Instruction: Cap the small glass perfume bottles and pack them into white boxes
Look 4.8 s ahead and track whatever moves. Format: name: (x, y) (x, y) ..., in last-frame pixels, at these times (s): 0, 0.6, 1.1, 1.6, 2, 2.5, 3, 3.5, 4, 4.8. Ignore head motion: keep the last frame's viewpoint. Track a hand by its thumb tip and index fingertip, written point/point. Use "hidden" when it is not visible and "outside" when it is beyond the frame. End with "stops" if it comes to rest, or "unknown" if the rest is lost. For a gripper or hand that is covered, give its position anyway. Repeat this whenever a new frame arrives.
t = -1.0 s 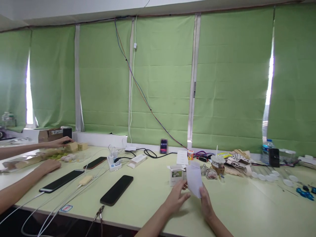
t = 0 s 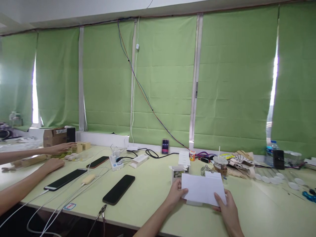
white folded cardboard insert: (203, 189) (203, 195) (205, 191) (191, 185) (197, 186) (207, 197) (205, 199) (209, 204) (201, 199) (194, 193)
left hand: (190, 188)/(185, 186) (191, 191)/(188, 186) (193, 198)/(192, 190) (189, 191)/(191, 190) (203, 227)/(211, 206) (188, 186)/(188, 185) (182, 183)/(190, 190) (197, 209)/(201, 205) (195, 205)/(199, 187) (200, 214)/(195, 186)
right hand: (215, 191)/(218, 191) (216, 198)/(219, 195) (222, 196)/(224, 192) (219, 196)/(225, 188) (213, 199)/(207, 189) (225, 196)/(223, 198) (220, 197)/(219, 199) (215, 207)/(211, 197) (212, 202)/(203, 195) (198, 206)/(199, 185)

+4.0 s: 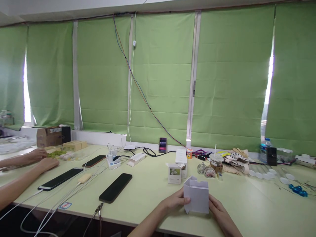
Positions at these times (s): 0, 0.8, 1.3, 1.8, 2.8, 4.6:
small white printed box: (174, 174) (174, 174) (174, 174) (174, 175) (178, 179) (180, 180)
white folded cardboard insert: (197, 196) (190, 191) (194, 191) (198, 193) (191, 179) (190, 177)
left hand: (190, 202)/(195, 184) (196, 210)/(192, 183) (195, 211)/(192, 181) (174, 177)/(169, 170) (175, 186)/(177, 172) (175, 183)/(180, 174)
right hand: (208, 198)/(199, 192) (194, 203)/(196, 183) (196, 195)/(204, 180) (201, 192)/(199, 191) (200, 181)/(195, 175) (200, 181)/(195, 174)

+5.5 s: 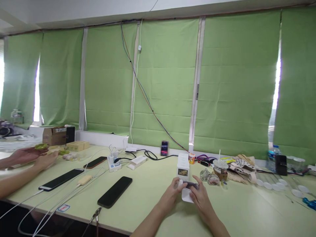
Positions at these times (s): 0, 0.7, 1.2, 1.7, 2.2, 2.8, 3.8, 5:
small white printed box: (186, 192) (186, 193) (184, 195) (184, 195) (180, 184) stops
white folded cardboard insert: (188, 185) (187, 186) (184, 185) (184, 185) (180, 178) (178, 173) stops
round glass perfume bottle: (205, 175) (205, 175) (205, 175) (205, 175) (205, 175) (201, 187) (200, 194) (201, 195)
right hand: (191, 192)/(188, 186) (193, 189)/(190, 182) (189, 190)/(187, 182) (189, 190)/(189, 181) (207, 170)/(208, 169) (203, 178)/(202, 180) (224, 185)/(223, 186) (223, 191)/(219, 188)

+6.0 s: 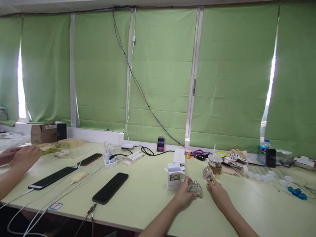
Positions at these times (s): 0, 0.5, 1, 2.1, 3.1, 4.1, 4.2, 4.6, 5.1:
silver spray pump: (210, 179) (207, 186) (203, 188) stops
right hand: (210, 185)/(207, 183) (208, 186)/(206, 188) (206, 188)/(204, 188) (204, 190)/(204, 189) (205, 189)/(203, 190) (205, 189)/(204, 190) (205, 189)/(203, 189) (206, 187)/(204, 186) (206, 187)/(205, 186)

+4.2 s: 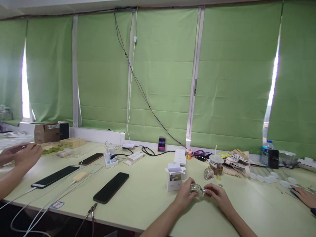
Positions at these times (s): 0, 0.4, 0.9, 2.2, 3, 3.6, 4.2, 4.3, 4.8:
right hand: (206, 189)/(204, 190) (207, 187)/(205, 186) (207, 187)/(205, 187) (206, 187)/(208, 199) (206, 188)/(205, 187) (206, 189)/(209, 196) (209, 185)/(207, 189) (209, 186)/(205, 183) (207, 187)/(205, 190)

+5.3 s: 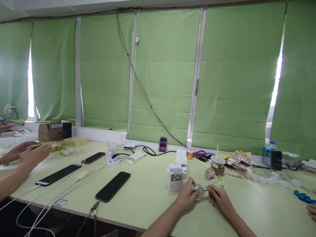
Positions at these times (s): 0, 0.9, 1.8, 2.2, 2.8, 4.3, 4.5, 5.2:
small white printed box: (176, 179) (176, 179) (176, 179) (176, 179) (176, 179) (180, 180) (183, 180) (186, 184)
white folded cardboard insert: (176, 169) (176, 169) (176, 169) (176, 169) (176, 169) (180, 170) (183, 174) (187, 178)
round glass perfume bottle: (198, 192) (198, 191) (197, 191) (197, 190) (203, 195) (202, 192) (202, 191) (192, 174)
small silver bottle cap: (222, 186) (222, 186) (211, 184) (206, 187) (203, 185) (204, 183) (202, 185) (200, 173)
left hand: (197, 195)/(196, 188) (197, 195)/(195, 187) (196, 193)/(194, 186) (196, 193)/(194, 186) (201, 196)/(200, 192) (178, 186)/(175, 170) (175, 188)/(179, 173) (179, 188)/(182, 174)
right hand: (208, 188)/(206, 193) (207, 189)/(205, 191) (213, 183)/(211, 180) (209, 187)/(206, 184) (205, 194)/(203, 179) (206, 191)/(202, 179) (205, 193)/(200, 183) (199, 179)/(201, 171)

